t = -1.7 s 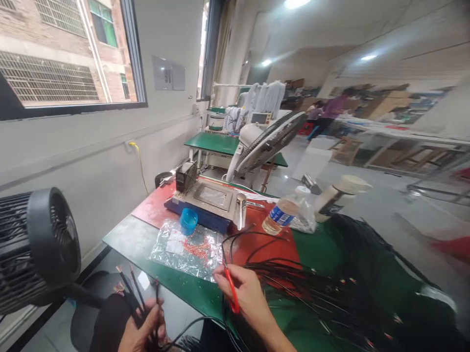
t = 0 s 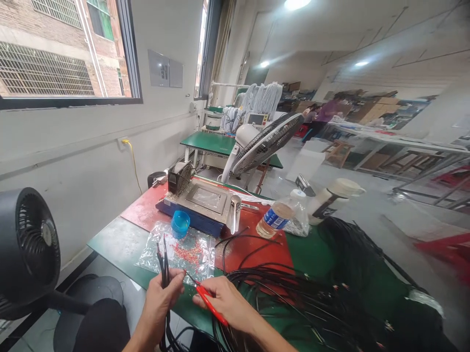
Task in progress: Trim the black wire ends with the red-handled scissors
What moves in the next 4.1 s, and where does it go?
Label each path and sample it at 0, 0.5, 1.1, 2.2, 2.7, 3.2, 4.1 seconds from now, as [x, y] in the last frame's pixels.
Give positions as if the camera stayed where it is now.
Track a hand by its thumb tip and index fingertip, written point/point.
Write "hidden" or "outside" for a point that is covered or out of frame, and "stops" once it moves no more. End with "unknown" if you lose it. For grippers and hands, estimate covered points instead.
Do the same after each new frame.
red-handled scissors: [206, 299] [207, 287] [188, 284] [194, 298] [193, 302] [194, 307] [195, 309]
bunch of black wires: [165, 280] [171, 273] [154, 297] [161, 301] [160, 303] [159, 308] [158, 302]
left hand: [183, 271]/[184, 277] [188, 270]/[188, 271] [174, 293]/[176, 292] [178, 298]/[182, 301] [180, 304]/[182, 312] [179, 311]/[181, 317] [178, 302]/[178, 305]
right hand: [195, 298]/[216, 303] [199, 290]/[218, 294] [173, 278]/[181, 296] [177, 285]/[184, 309] [176, 290]/[182, 313] [177, 299]/[183, 314] [181, 297]/[184, 319]

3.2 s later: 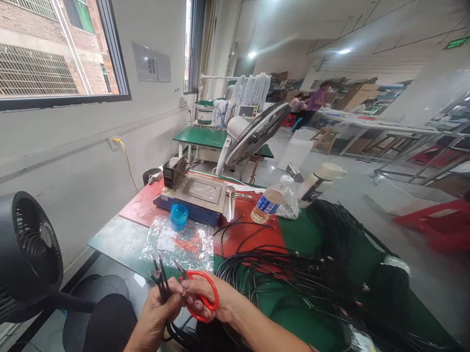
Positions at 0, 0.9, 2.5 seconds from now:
red-handled scissors: [197, 289] [197, 291] [175, 311]
left hand: [183, 294]/[185, 299] [181, 286]/[182, 290] [170, 283]/[165, 279]
right hand: [180, 284]/[187, 297] [184, 282]/[188, 301] [173, 310]/[169, 304]

